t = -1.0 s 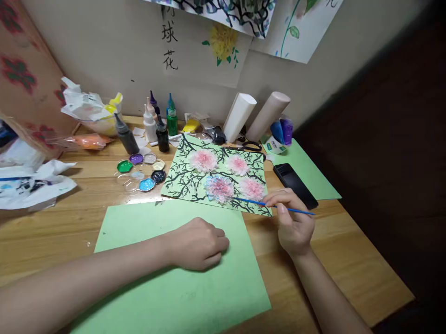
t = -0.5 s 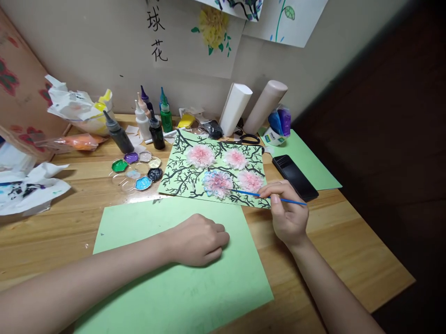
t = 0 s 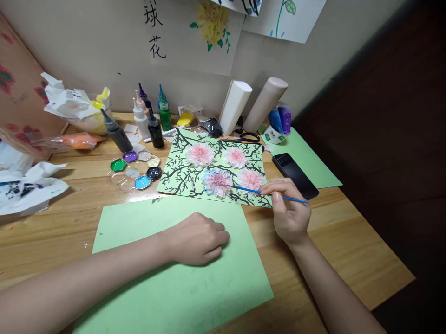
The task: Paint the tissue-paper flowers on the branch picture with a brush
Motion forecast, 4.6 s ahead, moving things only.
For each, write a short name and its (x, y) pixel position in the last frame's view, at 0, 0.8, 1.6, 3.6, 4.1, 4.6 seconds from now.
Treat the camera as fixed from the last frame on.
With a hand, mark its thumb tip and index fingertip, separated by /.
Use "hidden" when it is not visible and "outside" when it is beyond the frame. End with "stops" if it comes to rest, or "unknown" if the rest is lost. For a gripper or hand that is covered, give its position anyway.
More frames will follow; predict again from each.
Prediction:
thin blue paintbrush: (268, 194) (271, 194) (264, 192) (163, 206) (163, 203) (170, 196)
right hand: (273, 193)/(262, 197) (276, 192)/(264, 196) (274, 189)/(260, 195) (172, 210)/(156, 213) (173, 206)/(159, 209) (175, 198)/(164, 199)

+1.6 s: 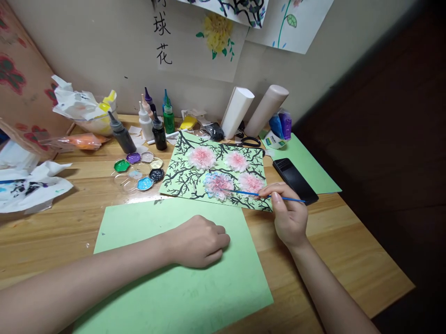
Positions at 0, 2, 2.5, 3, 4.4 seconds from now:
thin blue paintbrush: (266, 196) (166, 207) (167, 204) (173, 197) (275, 186)
right hand: (275, 193)/(261, 198) (174, 212)/(160, 214) (176, 207)/(162, 210) (178, 200)/(167, 201) (283, 185)/(276, 186)

